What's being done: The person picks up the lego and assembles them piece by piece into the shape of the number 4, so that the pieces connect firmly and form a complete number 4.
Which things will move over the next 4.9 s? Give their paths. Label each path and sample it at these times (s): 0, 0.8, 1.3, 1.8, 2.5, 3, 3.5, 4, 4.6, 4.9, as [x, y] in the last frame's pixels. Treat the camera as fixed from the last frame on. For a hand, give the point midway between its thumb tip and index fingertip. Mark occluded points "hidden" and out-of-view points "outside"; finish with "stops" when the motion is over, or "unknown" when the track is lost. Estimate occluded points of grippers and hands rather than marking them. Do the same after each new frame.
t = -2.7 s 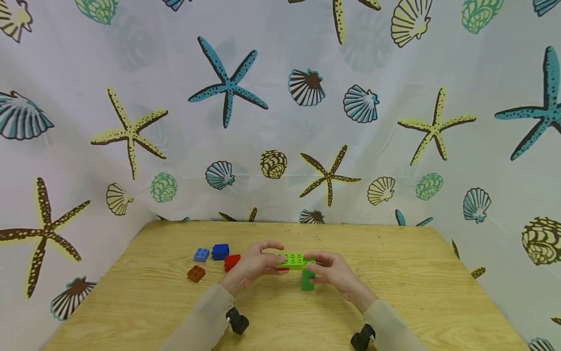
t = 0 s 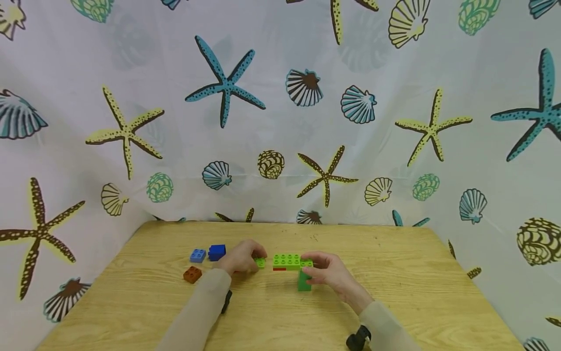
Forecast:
small lime green lego plate: [259, 262] [270, 249] [277, 240] [287, 245] [304, 255] [305, 259] stops
left hand: [249, 254] [261, 239] [267, 233] [276, 237] [291, 248] [292, 252] stops

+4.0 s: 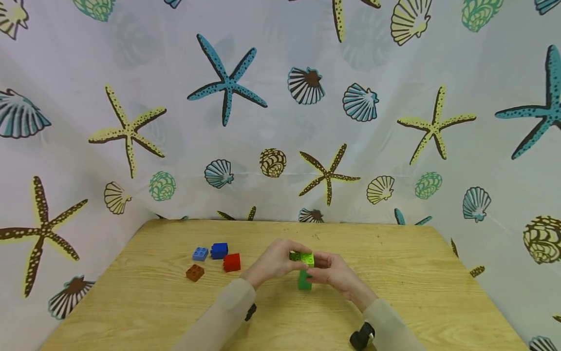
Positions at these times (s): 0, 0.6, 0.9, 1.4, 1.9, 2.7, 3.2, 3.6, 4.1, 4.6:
left hand: [293, 251] [293, 251] [295, 252] [285, 245] [266, 233] [242, 231] [222, 232] [215, 235] [215, 239] [218, 232]

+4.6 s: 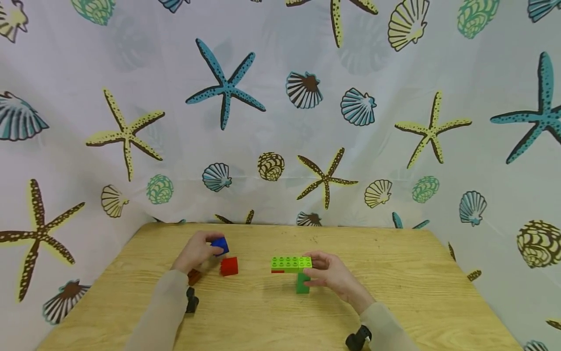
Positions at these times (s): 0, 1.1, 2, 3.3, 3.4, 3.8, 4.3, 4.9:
dark blue lego brick: [220, 246] [247, 236] [272, 239] [294, 248] [297, 248] [303, 252] stops
left hand: [215, 235] [241, 226] [262, 229] [283, 238] [285, 239] [289, 241] [291, 245] [291, 246]

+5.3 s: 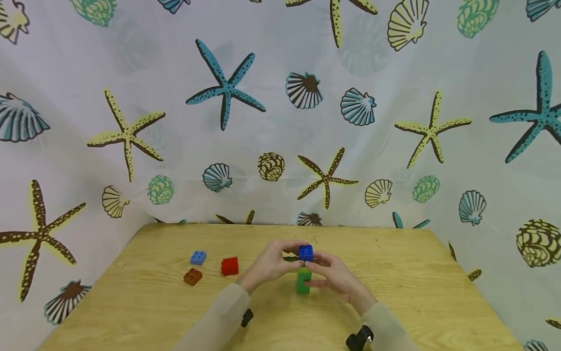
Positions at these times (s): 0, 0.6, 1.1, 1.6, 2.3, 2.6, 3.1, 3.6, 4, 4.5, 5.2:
red lego brick: [230, 266] [230, 266] [230, 266] [230, 266] [230, 266] [230, 266] [231, 266] [237, 265] [244, 259] [252, 250] [258, 249]
left hand: [291, 245] [287, 243] [276, 239] [260, 235] [237, 244] [229, 249] [225, 256] [231, 251] [238, 246] [244, 239] [251, 237]

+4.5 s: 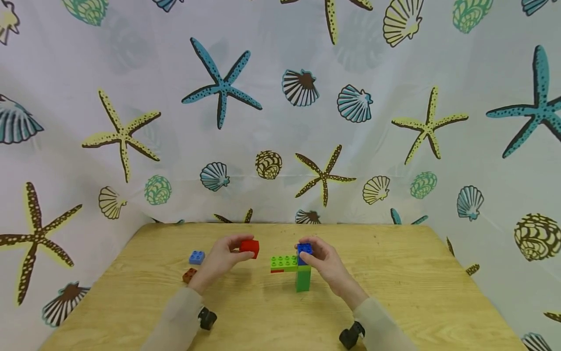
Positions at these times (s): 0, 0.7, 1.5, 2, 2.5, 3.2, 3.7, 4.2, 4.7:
red lego brick: [250, 249] [256, 248] [271, 252] [275, 252] stops
left hand: [243, 238] [249, 236] [263, 241] stops

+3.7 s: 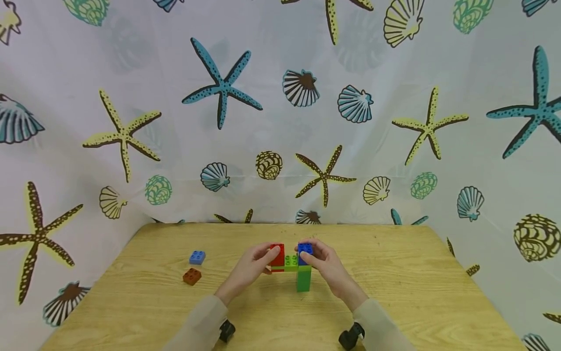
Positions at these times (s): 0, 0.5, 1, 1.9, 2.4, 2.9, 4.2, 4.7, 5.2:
brown lego plate: [192, 276] [192, 276] [192, 276] [192, 276] [192, 276] [192, 276] [197, 273] [216, 259] [231, 249]
left hand: [267, 240] [268, 241] [267, 242] [245, 242] [226, 252] [204, 257] [200, 257] [215, 249] [227, 240]

